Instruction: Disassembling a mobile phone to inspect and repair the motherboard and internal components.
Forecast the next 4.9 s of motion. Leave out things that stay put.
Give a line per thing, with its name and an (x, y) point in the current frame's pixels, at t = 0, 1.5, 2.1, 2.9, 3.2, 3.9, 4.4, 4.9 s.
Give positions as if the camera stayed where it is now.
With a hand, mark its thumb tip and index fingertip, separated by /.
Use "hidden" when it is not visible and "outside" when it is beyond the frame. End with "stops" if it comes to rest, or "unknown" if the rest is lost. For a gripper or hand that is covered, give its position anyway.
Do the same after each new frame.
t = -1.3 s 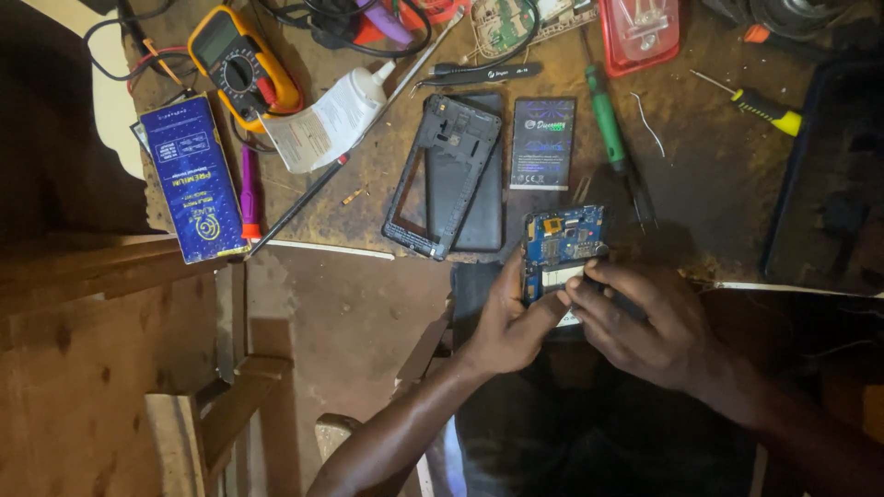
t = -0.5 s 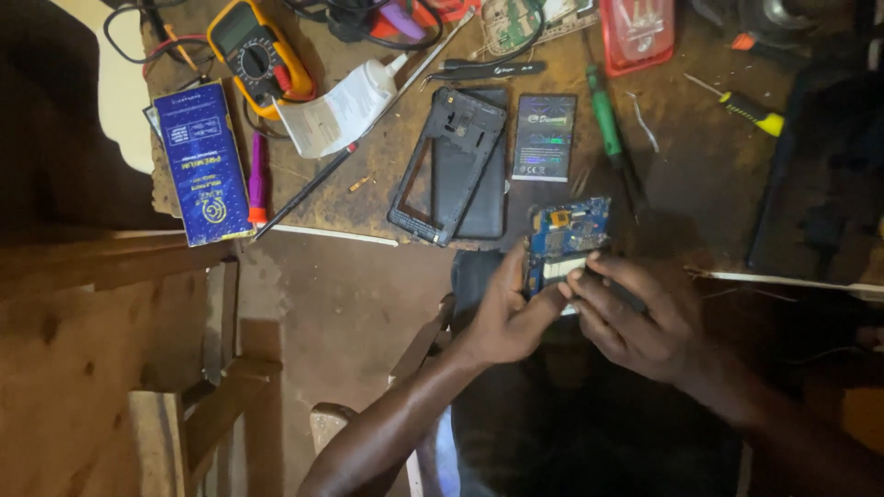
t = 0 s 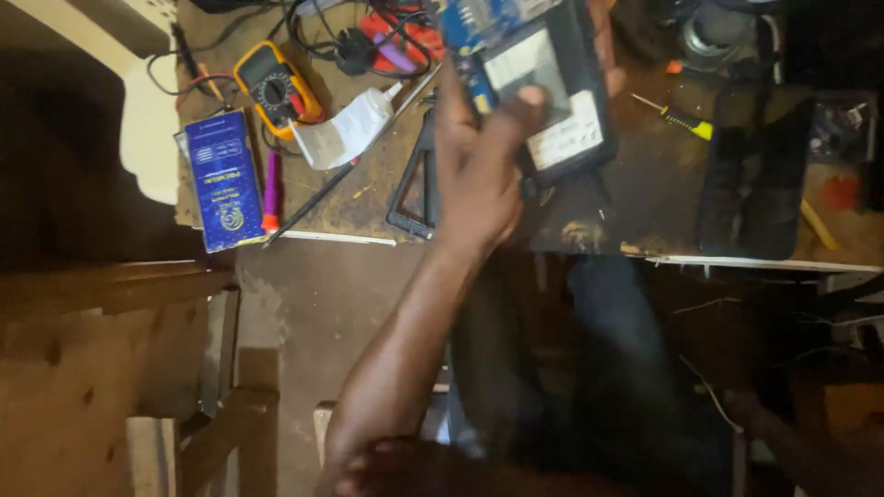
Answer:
opened phone with blue motherboard: (532, 76) (537, 239) (538, 248) (539, 244) (538, 246) (541, 243) (539, 237) (546, 243)
left hand: (526, 101)/(494, 38) (540, 263)/(541, 230) (541, 274)/(544, 243) (538, 270)/(542, 239) (542, 270)/(546, 238) (540, 264)/(545, 236) (541, 260)/(544, 234) (551, 261)/(550, 244)
right hand: (388, 442)/(389, 389) (547, 280)/(545, 247) (544, 286)/(544, 258) (543, 284)/(547, 251) (543, 285)/(550, 253) (542, 285)/(551, 251) (539, 285)/(544, 244) (538, 284)/(551, 249)

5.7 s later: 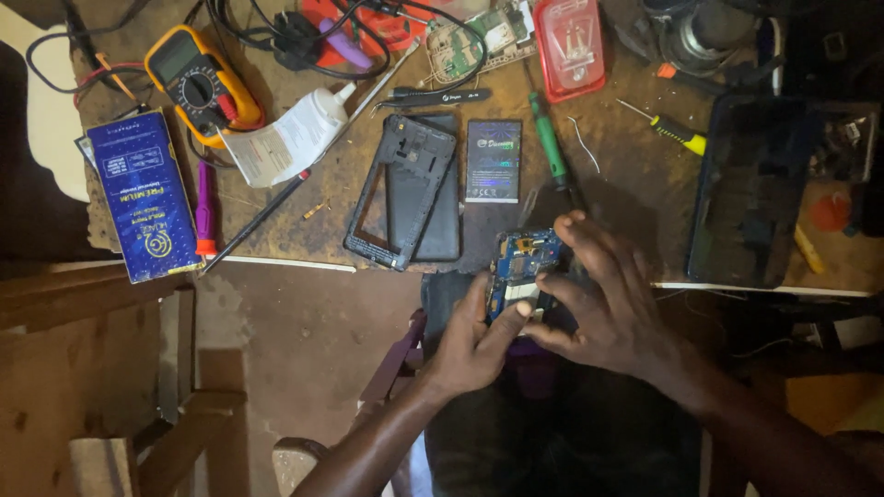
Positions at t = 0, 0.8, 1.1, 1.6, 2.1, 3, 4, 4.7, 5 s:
opened phone with blue motherboard: (528, 276) (529, 276) (529, 280) (527, 283) (530, 286) (533, 293) (535, 290) (538, 307) (540, 308)
left hand: (532, 297)/(534, 281) (535, 300)/(534, 280) (537, 304)/(537, 288) (538, 305)/(536, 286) (538, 309)/(536, 294) (535, 325)/(535, 295) (534, 321)/(535, 290) (539, 340)/(538, 311) (538, 336)/(535, 313)
right hand: (519, 324)/(537, 281) (520, 321)/(533, 280) (521, 326)/(533, 288) (519, 318)/(531, 292) (524, 325)/(533, 297) (528, 321)/(543, 294) (528, 323)/(543, 290) (535, 342)/(556, 308) (536, 339)/(557, 306)

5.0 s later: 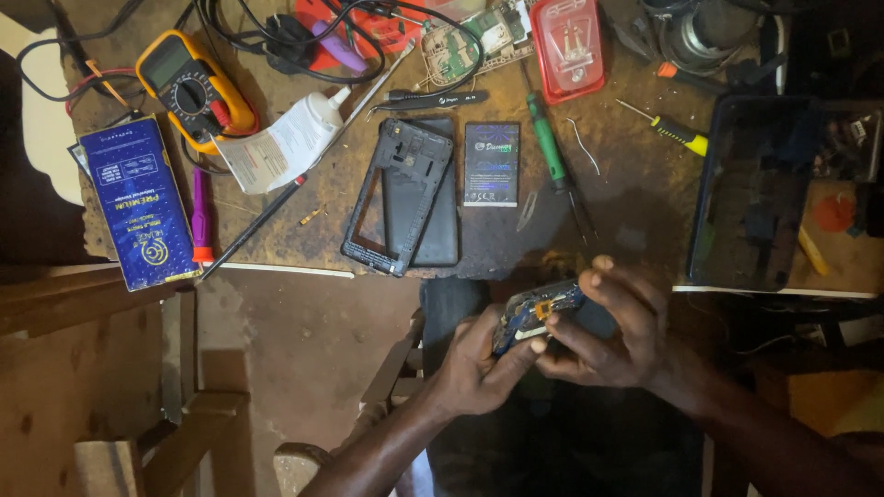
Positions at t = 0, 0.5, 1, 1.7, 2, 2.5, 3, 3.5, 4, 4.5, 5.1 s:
opened phone with blue motherboard: (539, 316) (533, 302) (531, 298) (529, 318) (526, 328) (514, 347) (512, 351) (510, 357) stops
left hand: (537, 345)/(534, 321) (535, 334)/(538, 296) (511, 338)/(537, 288) (488, 306)/(532, 296) (493, 322)/(536, 303) (503, 338)/(539, 303) (503, 341)/(544, 291) (505, 341)/(542, 297) (503, 346)/(536, 298) stops
right hand: (535, 347)/(556, 315) (530, 338)/(548, 293) (521, 342)/(549, 286) (520, 359)/(552, 295) (523, 364)/(552, 306) (514, 384)/(528, 322) (516, 390)/(529, 313) (522, 397)/(523, 314) (520, 402)/(517, 315) stops

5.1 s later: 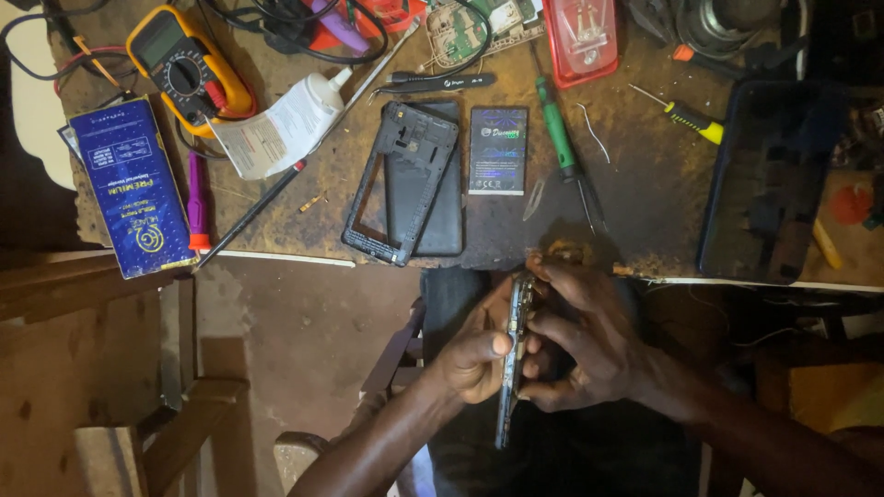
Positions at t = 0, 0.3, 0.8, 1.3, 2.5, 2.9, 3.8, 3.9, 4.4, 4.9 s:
opened phone with blue motherboard: (512, 358) (508, 356) (507, 346) (511, 318) (508, 307) (507, 305) (535, 248) stops
left hand: (511, 343)/(540, 290) (504, 342)/(535, 277) (509, 340)/(523, 272) (534, 344)/(507, 266) (536, 330)/(495, 257) (536, 339)/(495, 260) (569, 275)/(523, 189) stops
right hand: (521, 398)/(522, 315) (518, 400)/(516, 316) (517, 394)/(514, 309) (541, 360)/(538, 360) (536, 344)/(542, 351) (534, 346)/(543, 351) (562, 293)/(574, 297) stops

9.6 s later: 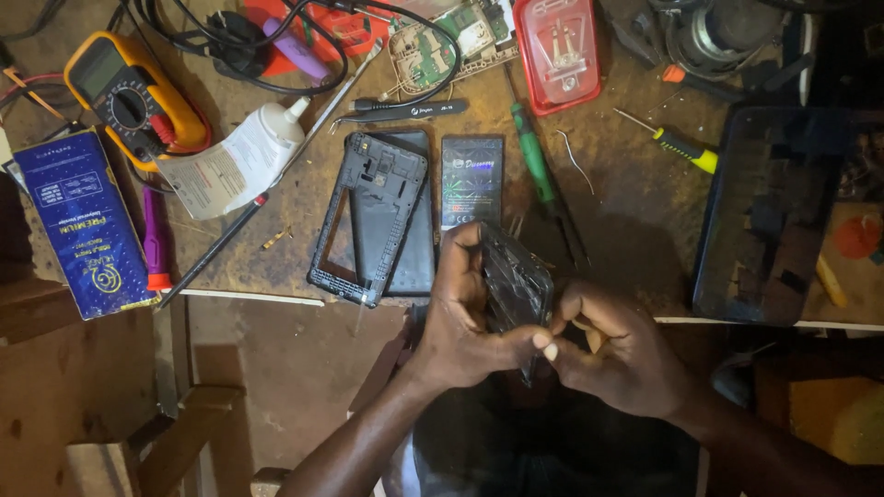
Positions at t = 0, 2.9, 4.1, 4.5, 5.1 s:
opened phone with blue motherboard: (517, 294) (514, 294) (521, 297) (651, 295) (749, 231)
left hand: (546, 338)/(506, 236) (542, 343)/(504, 253) (556, 343)/(509, 250) (691, 314)/(639, 217) (779, 263)/(736, 173)

